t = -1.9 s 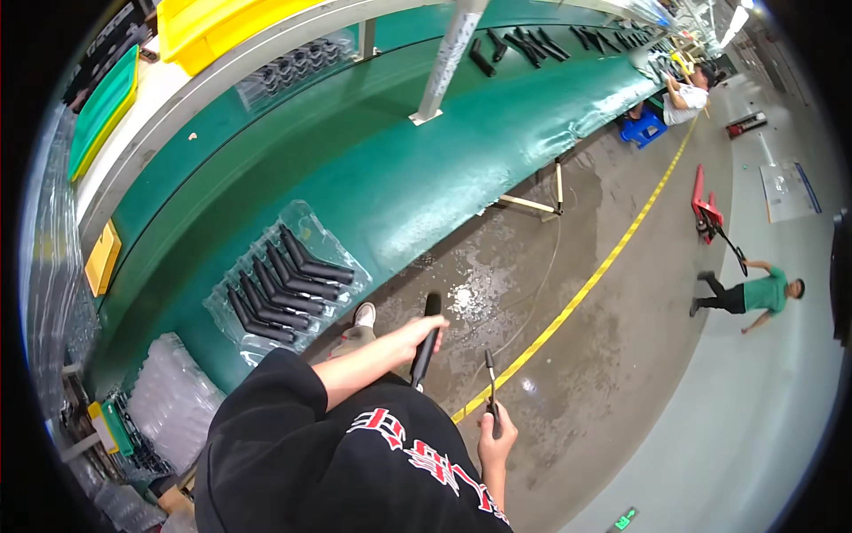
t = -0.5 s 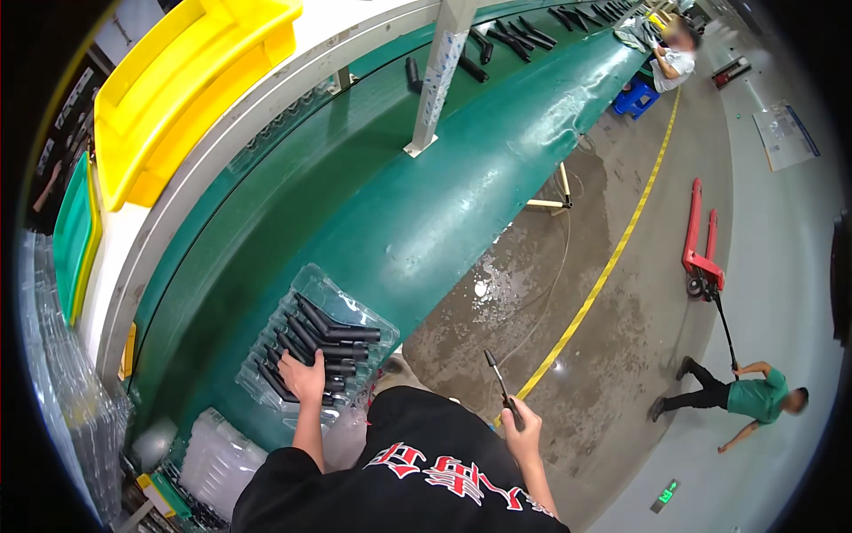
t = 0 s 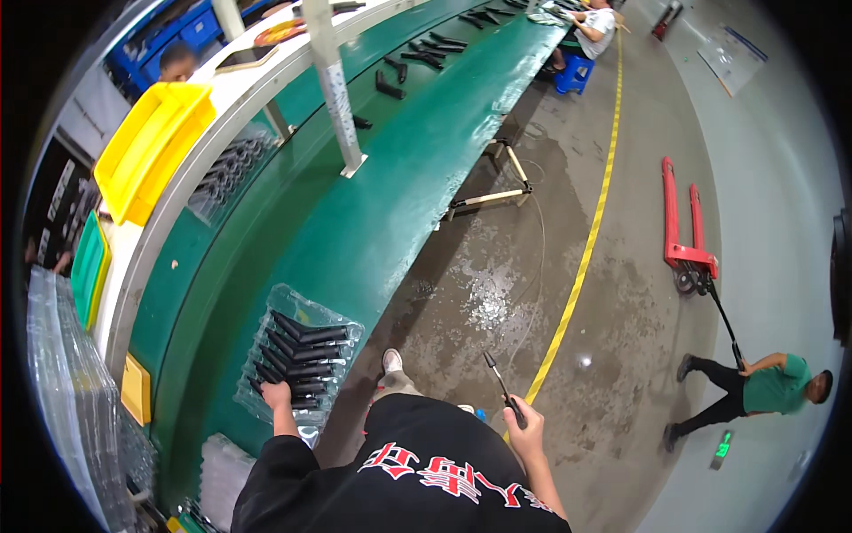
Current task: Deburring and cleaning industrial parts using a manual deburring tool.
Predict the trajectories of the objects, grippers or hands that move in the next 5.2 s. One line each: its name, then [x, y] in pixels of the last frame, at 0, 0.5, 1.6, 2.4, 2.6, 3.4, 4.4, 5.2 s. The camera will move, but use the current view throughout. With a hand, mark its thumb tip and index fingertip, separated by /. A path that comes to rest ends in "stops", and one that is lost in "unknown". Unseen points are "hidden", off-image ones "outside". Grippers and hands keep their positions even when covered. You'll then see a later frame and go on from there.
black air blow gun with metal nozzle: [511, 404] [503, 417] [561, 467] [603, 438] [596, 421] [592, 436] [586, 436] [582, 432]
black angled plastic handle: [296, 386] [271, 378] [583, 349] [621, 402] [620, 382] [582, 347] [571, 346] [589, 351]
left hand: [277, 368]/[262, 372] [260, 361]/[257, 366] [597, 327]/[599, 323] [605, 383]/[615, 363] [610, 359]/[615, 371] [585, 333]/[581, 336] [570, 332]/[568, 336] [580, 329]/[578, 350]
right hand: [506, 413]/[510, 399] [497, 424]/[503, 409] [553, 466]/[562, 455] [592, 441]/[600, 423] [588, 426]/[597, 412] [587, 439]/[592, 432] [582, 438]/[586, 437] [578, 437]/[580, 436]

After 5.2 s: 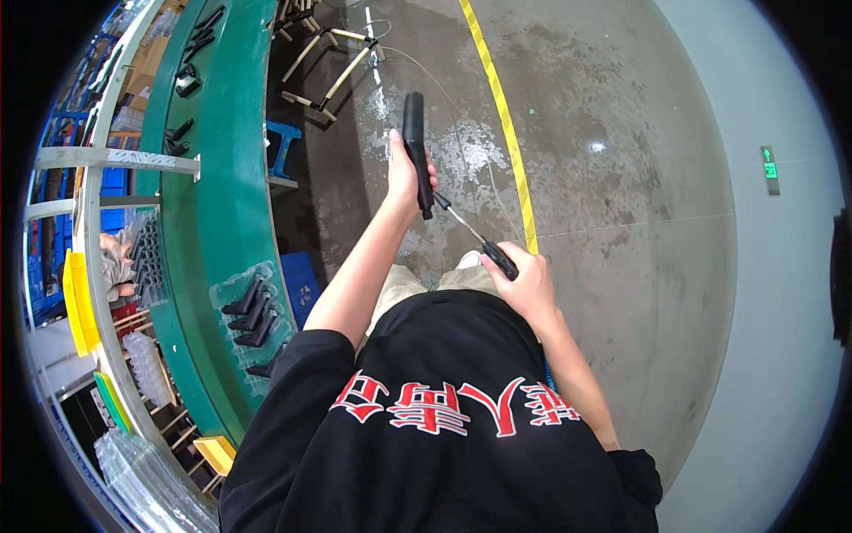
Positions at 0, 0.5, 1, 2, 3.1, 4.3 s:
black air blow gun with metal nozzle: [495, 255] [510, 227] [541, 189] [486, 250] [574, 154] [316, 104]
black angled plastic handle: [417, 151] [442, 158] [446, 174] [384, 160] [471, 200] [306, 180]
left hand: [400, 134]/[424, 156] [432, 164]/[440, 189] [435, 185]/[441, 196] [379, 139]/[382, 147] [456, 216]/[459, 237] [305, 207]/[301, 209]
right hand: [490, 264]/[496, 260] [501, 236]/[507, 237] [533, 202]/[540, 208] [483, 260]/[486, 253] [534, 177]/[532, 130] [290, 119]/[296, 109]

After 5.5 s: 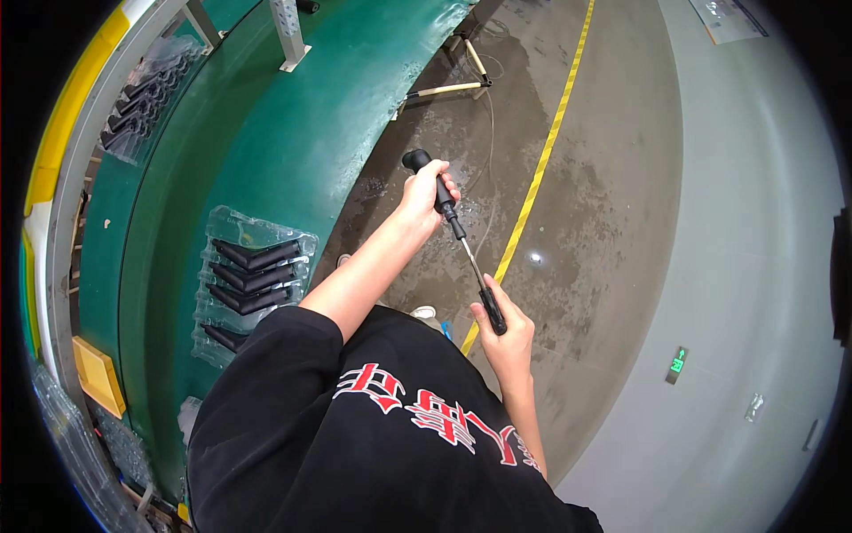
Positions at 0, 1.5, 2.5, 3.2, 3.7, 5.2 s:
black air blow gun with metal nozzle: [489, 304] [516, 333] [545, 355] [542, 359] [542, 356] [519, 373]
black angled plastic handle: [433, 183] [484, 202] [509, 239] [493, 250] [487, 252] [499, 221]
left hand: [444, 164]/[444, 170] [484, 237]/[485, 215] [519, 255]/[512, 241] [491, 263]/[493, 250] [485, 262]/[487, 252] [503, 183]/[518, 210]
right hand: [476, 307]/[490, 282] [504, 333]/[518, 316] [531, 358]/[542, 339] [534, 360]/[539, 345] [531, 360]/[534, 348] [508, 377]/[521, 352]

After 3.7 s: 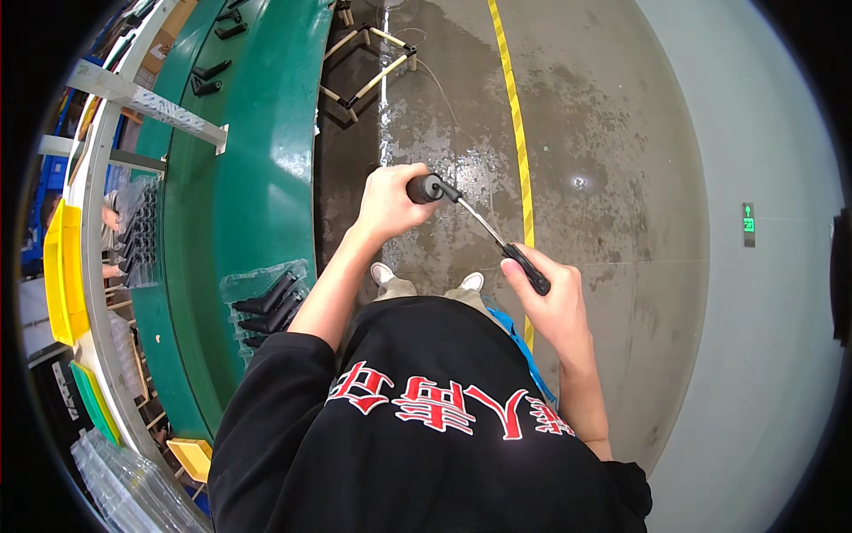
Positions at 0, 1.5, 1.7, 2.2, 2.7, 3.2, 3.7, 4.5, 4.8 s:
black air blow gun with metal nozzle: [522, 264] [509, 294] [505, 289] [519, 227] [516, 249] [498, 273] [504, 242] [489, 256] [498, 235]
black angled plastic handle: [422, 189] [422, 156] [421, 156] [442, 177] [430, 168] [416, 163] [419, 176] [413, 183] [408, 185]
left hand: [427, 200]/[422, 189] [399, 122]/[437, 136] [400, 121]/[438, 138] [425, 136]/[461, 164] [411, 129]/[448, 156] [396, 118]/[432, 147] [402, 127]/[437, 163] [398, 132]/[425, 172] [387, 135]/[417, 171]
right hand: [507, 273]/[512, 259] [496, 303]/[501, 270] [494, 296]/[497, 268] [509, 231]/[513, 211] [506, 253]/[509, 231] [489, 279]/[491, 256] [492, 250]/[494, 229] [478, 266]/[482, 244] [485, 252]/[488, 226]

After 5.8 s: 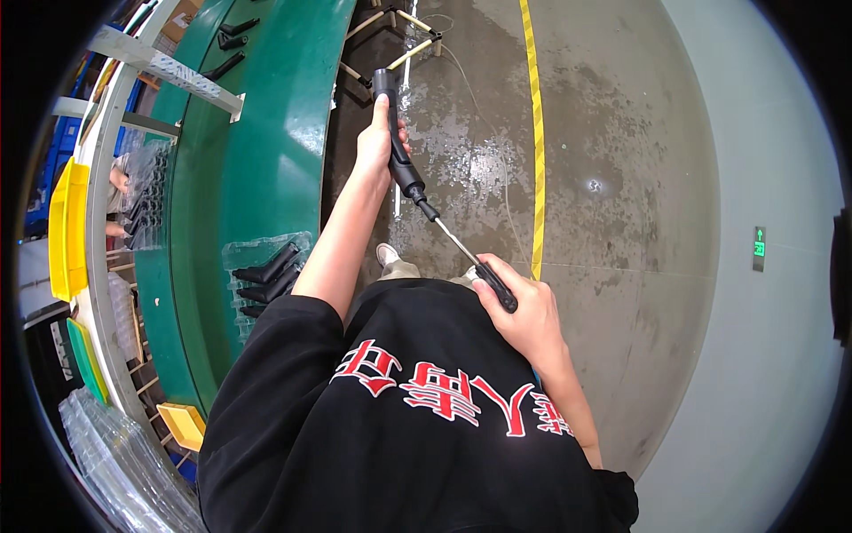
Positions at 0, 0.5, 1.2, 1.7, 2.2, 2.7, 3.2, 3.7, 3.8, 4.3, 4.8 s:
black air blow gun with metal nozzle: [493, 281] [535, 244] [591, 202] [592, 191] [584, 171] [540, 135] [465, 108] [470, 273] [477, 276] [503, 287] [515, 254]
black angled plastic handle: [397, 143] [407, 138] [528, 197] [559, 250] [513, 257] [444, 201] [299, 174] [361, 135] [368, 134] [401, 147] [314, 221]
left hand: [379, 97]/[400, 125] [394, 99]/[407, 108] [505, 213]/[502, 213] [517, 251]/[516, 252] [503, 277]/[508, 261] [467, 222]/[458, 200] [327, 170]/[349, 178] [356, 99]/[366, 109] [362, 100]/[372, 110] [385, 103]/[397, 112] [323, 196]/[327, 202]
right hand: [481, 290]/[486, 261] [510, 244]/[520, 219] [563, 205]/[560, 178] [562, 207]/[548, 164] [562, 212]/[535, 166] [508, 162]/[499, 122] [435, 152]/[427, 119] [451, 280]/[462, 284] [458, 282]/[470, 286] [494, 292]/[506, 298] [509, 268]/[517, 265]

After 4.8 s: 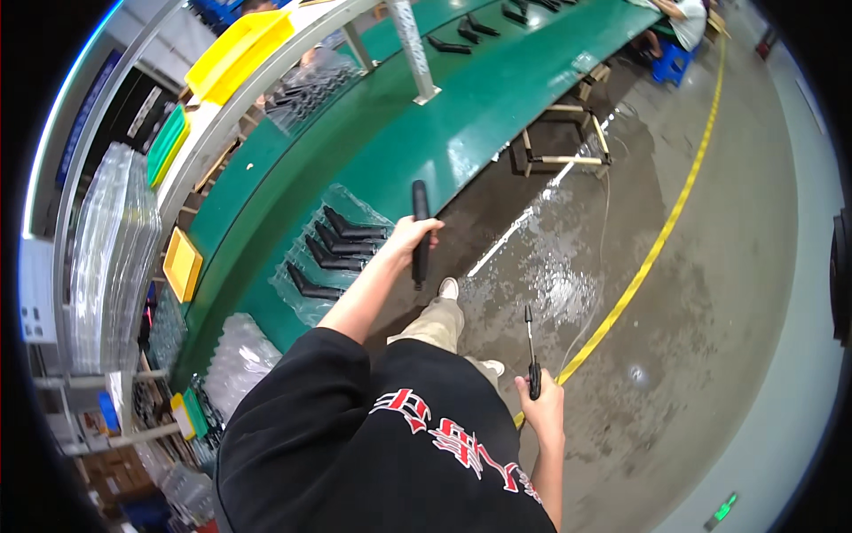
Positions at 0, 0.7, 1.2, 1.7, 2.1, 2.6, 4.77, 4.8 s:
black air blow gun with metal nozzle: [534, 374] [560, 285] [535, 232] [513, 214] [514, 212] [518, 215] [555, 370] [556, 369]
black angled plastic handle: [421, 232] [366, 114] [392, 61] [392, 61] [392, 61] [392, 61] hidden hidden
black angled plastic handle: [329, 261] [329, 261] [329, 261] [329, 261] [329, 261] [326, 254] [524, 248] [526, 246]
left hand: [438, 218]/[437, 225] [373, 136]/[374, 141] [385, 165]/[382, 161] [348, 271]/[324, 268] [341, 284]/[320, 288] [324, 268]/[313, 269] [531, 228]/[533, 237] [533, 229]/[535, 239]
right hand: [522, 381]/[529, 383] [542, 292]/[548, 297] [519, 243]/[529, 248] [500, 223]/[512, 228] [501, 223]/[513, 227] [504, 226]/[516, 228] [541, 372]/[545, 374] [543, 373]/[548, 375]

